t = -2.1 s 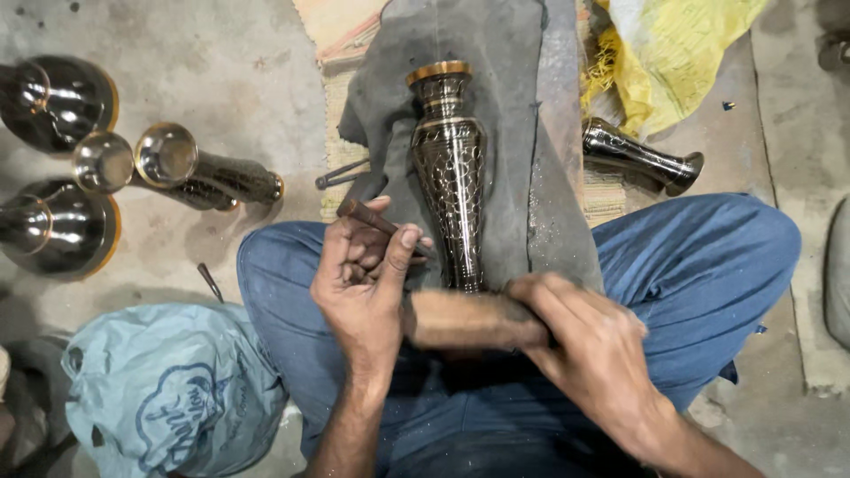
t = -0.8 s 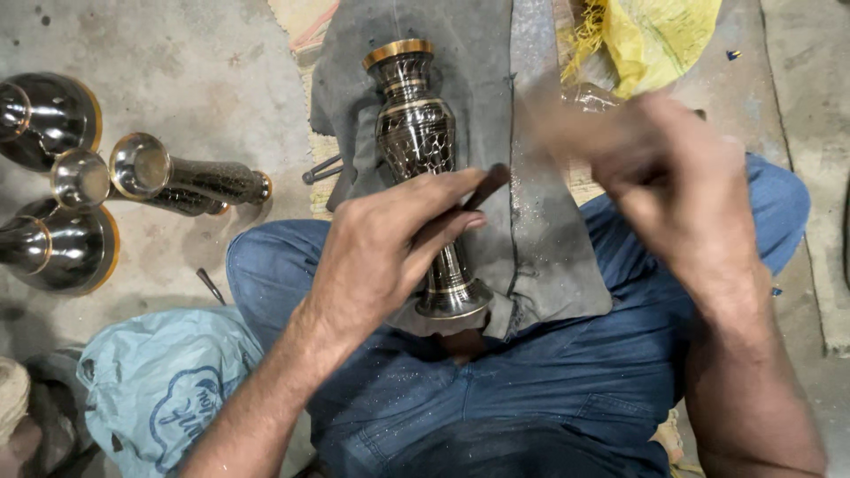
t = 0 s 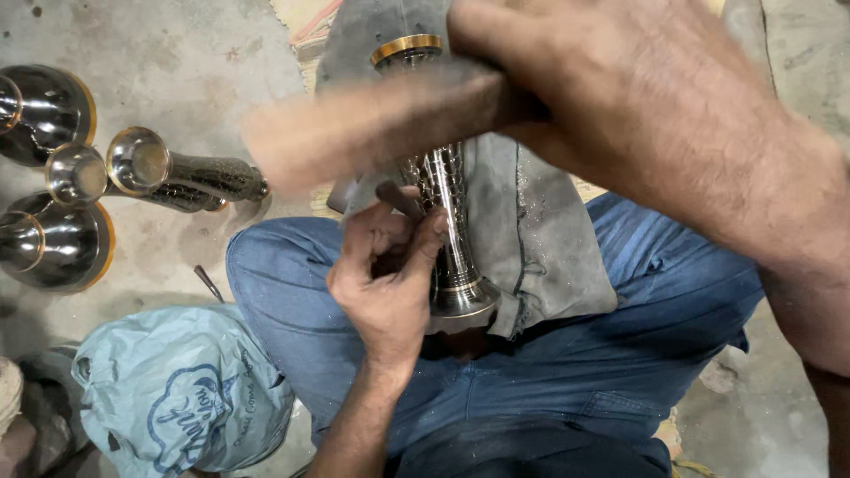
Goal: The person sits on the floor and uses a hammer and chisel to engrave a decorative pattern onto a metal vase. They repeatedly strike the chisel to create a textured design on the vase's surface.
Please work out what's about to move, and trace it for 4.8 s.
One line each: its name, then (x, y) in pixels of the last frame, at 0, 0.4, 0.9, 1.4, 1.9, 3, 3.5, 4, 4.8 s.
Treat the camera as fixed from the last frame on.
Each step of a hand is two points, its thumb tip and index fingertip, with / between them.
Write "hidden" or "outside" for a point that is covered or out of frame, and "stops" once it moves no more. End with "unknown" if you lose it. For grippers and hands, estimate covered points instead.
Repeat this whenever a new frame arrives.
wooden block mallet: (478, 100) (442, 97) (522, 97) (652, 161) (676, 221) (512, 316) (624, 143) (616, 163) (537, 117)
small metal chisel: (405, 204) (360, 230) (448, 189) (488, 201) (512, 234) (413, 190) (489, 194) (522, 206) (429, 211)
left hand: (440, 223)/(405, 216) (387, 228)/(359, 210) (459, 222)/(446, 175) (480, 234)/(486, 186) (492, 263)/(520, 222) (429, 215)/(417, 170) (490, 230)/(486, 176) (511, 235)/(519, 190) (450, 224)/(421, 205)
right hand: (507, 103)/(502, 69) (403, 156)/(407, 14) (494, 141)/(497, 59) (635, 167)/(657, 138) (644, 200)/(670, 195) (530, 322)/(517, 282) (580, 175)/(618, 124) (588, 168)/(603, 152) (551, 131)/(550, 70)

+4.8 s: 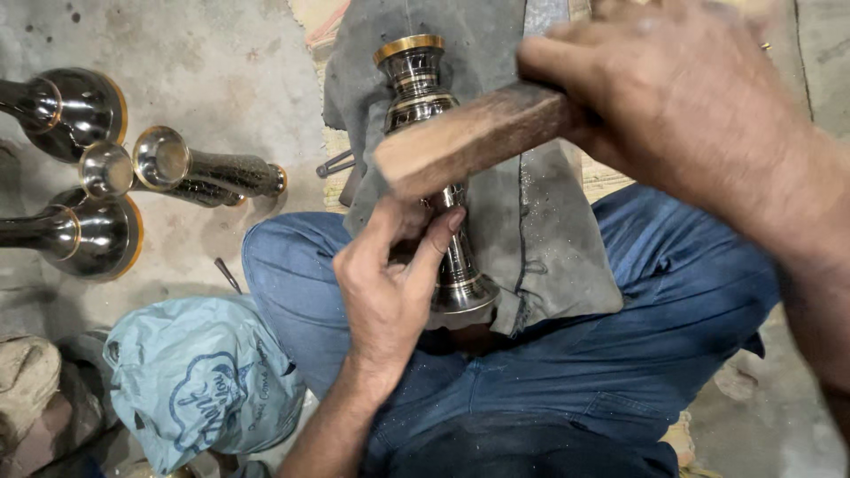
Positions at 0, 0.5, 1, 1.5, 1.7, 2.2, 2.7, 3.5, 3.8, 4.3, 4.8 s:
wooden block mallet: (538, 113) (466, 172) (467, 168) (500, 126) (513, 108) (595, 100) (565, 138) (447, 101) (407, 88) (431, 73) (528, 84)
small metal chisel: (430, 207) (425, 215) (421, 223) (416, 231) (429, 210) (445, 191) (453, 212) (381, 238) (383, 236) (426, 203) (430, 201)
engraved black metal vase with gold rim: (438, 183) (438, 183) (438, 183) (438, 183) (438, 183) (438, 183) (438, 183) (432, 180) (430, 179) (431, 165) (436, 165)
left hand: (451, 219)/(423, 201) (444, 249)/(410, 251) (428, 250)/(411, 235) (443, 230)/(411, 226) (452, 226)/(423, 207) (457, 222)/(439, 179) (459, 229)/(447, 193) (400, 235)/(380, 228) (404, 237)/(383, 222) (449, 221)/(427, 183) (448, 223)/(425, 197)
right hand: (553, 126)/(550, 65) (520, 144)/(498, 108) (493, 129)/(480, 100) (524, 121)/(521, 86) (534, 133)/(534, 79) (580, 133)/(609, 93) (565, 154)/(579, 100) unknown

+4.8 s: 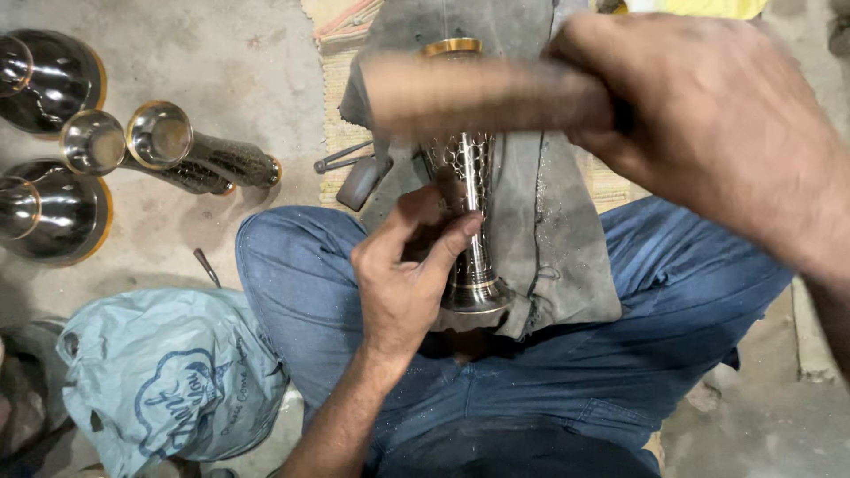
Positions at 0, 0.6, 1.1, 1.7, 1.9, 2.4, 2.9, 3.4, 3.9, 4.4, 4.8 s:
wooden block mallet: (564, 98) (487, 135) (542, 158) (578, 127) (577, 124) (591, 165) (662, 147) (508, 342) (577, 165) (544, 92) (609, 132)
small metal chisel: (454, 202) (424, 237) (441, 222) (462, 202) (475, 190) (505, 204) (532, 225) (378, 211) (430, 203) (443, 202) (478, 203)
left hand: (470, 225)/(450, 198) (454, 239)/(421, 238) (456, 241)/(431, 223) (475, 224)/(449, 192) (487, 218)/(463, 184) (512, 226)/(501, 179) (516, 251)/(524, 213) (399, 213)/(381, 186) (453, 215)/(420, 180) (468, 215)/(439, 195) (489, 223)/(482, 181)
right hand: (563, 128)/(580, 85) (525, 126)/(511, 90) (572, 136)/(566, 93) (586, 158)/(602, 107) (585, 160)/(600, 118) (575, 175)/(595, 142) (583, 182)/(615, 162) (511, 326)/(484, 304) (577, 165)/(571, 137) (560, 107)/(564, 46) (615, 152)/(629, 103)

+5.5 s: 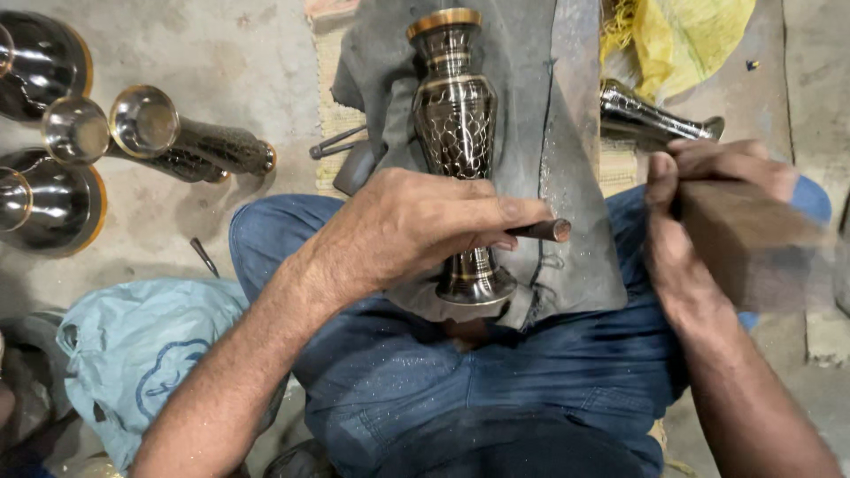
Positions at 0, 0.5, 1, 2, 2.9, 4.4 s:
wooden block mallet: (737, 232) (635, 231) (559, 48) (620, 52) (640, 240) (559, 115)
small metal chisel: (529, 231) (518, 258) (423, 201) (473, 169) (532, 243) hidden
left hand: (502, 246)/(544, 212) (481, 273)/(522, 237) (442, 207)/(415, 188) (481, 204)/(455, 166) (499, 254)/(543, 228) (471, 218)/(440, 202)
right hand: (645, 156)/(676, 164) (625, 160)/(656, 165) (561, 53)/(572, 14) (609, 110)/(631, 60) (629, 152)/(671, 154) (572, 107)/(582, 70)

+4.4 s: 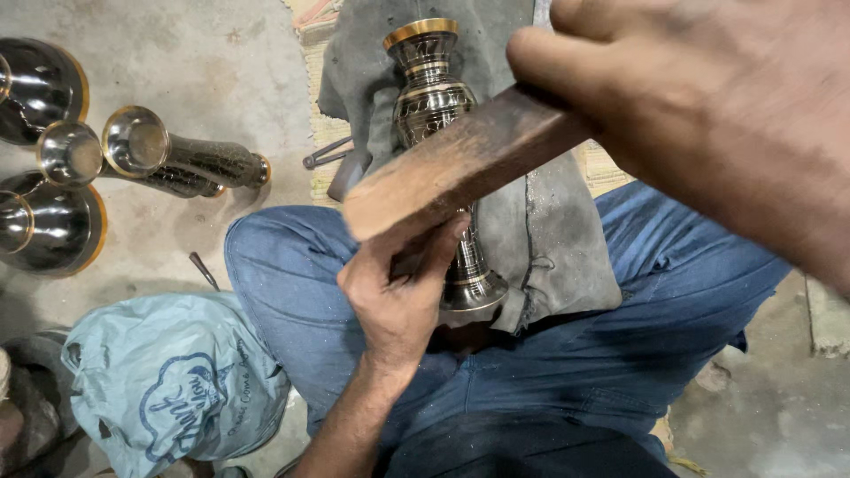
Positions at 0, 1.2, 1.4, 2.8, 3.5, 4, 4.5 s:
wooden block mallet: (538, 122) (629, 202) (563, 296) (508, 285) (567, 134) (516, 65) (391, 27)
small metal chisel: hidden (536, 229) (448, 210) (384, 223) (427, 187) (424, 189) (401, 203)
left hand: (458, 226)/(426, 211) (509, 260)/(539, 219) (445, 234)/(444, 198) (403, 230)/(383, 200) (439, 209)/(433, 171) (440, 206)/(423, 187) (418, 206)/(399, 189)
right hand: (550, 114)/(557, 77) (579, 164)/(609, 147) (553, 260)/(563, 234) (528, 300)/(518, 261) (576, 141)/(577, 93) (542, 68)/(544, 25) (432, 10)/outside

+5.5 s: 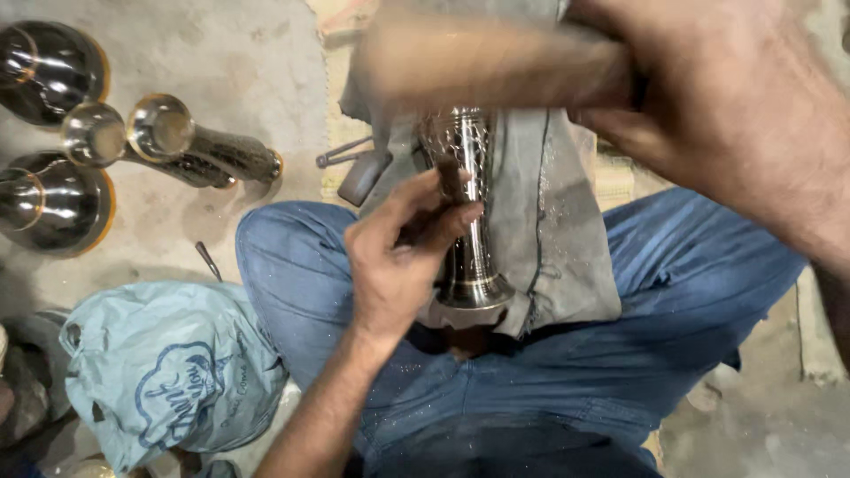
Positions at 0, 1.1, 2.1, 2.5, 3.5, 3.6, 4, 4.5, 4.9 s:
wooden block mallet: (578, 69) (563, 108) (443, 113) (522, 104) (619, 168) (662, 134) (661, 164) (585, 107) (525, 100)
small metal chisel: (452, 186) (450, 197) (419, 233) (440, 211) (514, 198) (519, 197) (520, 218) (448, 202) (445, 199)
left hand: (472, 216)/(448, 182) (464, 220)/(446, 189) (447, 234)/(417, 229) (466, 228)/(438, 209) (512, 229)/(508, 181) (511, 231)/(511, 186) (507, 248)/(516, 204) (465, 225)/(450, 191) (465, 229)/(444, 208)
right hand: (591, 125)/(588, 62) (581, 119)/(583, 61) (485, 100)/(473, 60) (550, 115)/(551, 60) (603, 170)/(620, 148) (601, 171)/(618, 163) (607, 179)/(620, 162) (604, 114)/(627, 79) (535, 109)/(543, 65)

